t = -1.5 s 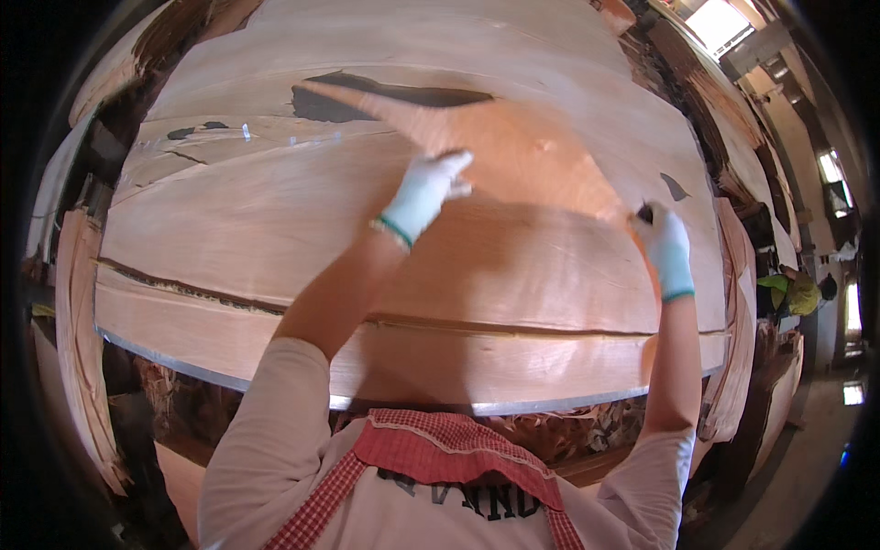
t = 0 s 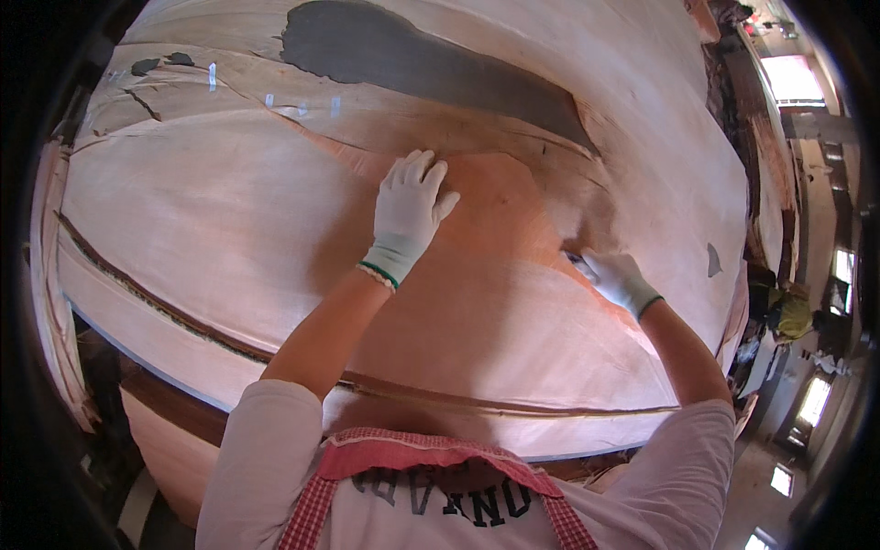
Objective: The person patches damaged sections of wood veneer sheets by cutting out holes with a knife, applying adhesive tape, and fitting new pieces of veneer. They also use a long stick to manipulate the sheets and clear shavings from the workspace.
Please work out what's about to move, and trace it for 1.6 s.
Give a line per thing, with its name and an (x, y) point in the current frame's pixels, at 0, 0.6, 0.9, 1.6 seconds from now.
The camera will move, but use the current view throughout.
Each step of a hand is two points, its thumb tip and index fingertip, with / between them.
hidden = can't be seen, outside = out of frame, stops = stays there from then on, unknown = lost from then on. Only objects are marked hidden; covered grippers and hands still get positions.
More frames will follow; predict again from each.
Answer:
orange tapered veneer piece: (484, 203) (488, 206) (496, 193) (496, 221)
small dark knife: (575, 258) (537, 260) (579, 226) (556, 334)
left hand: (454, 197)/(442, 164) (456, 194)/(445, 159) (457, 195)/(457, 180) (451, 233)/(450, 231)
right hand: (576, 263)/(582, 260) (534, 272)/(548, 278) (571, 237)/(582, 226) (557, 350)/(569, 328)

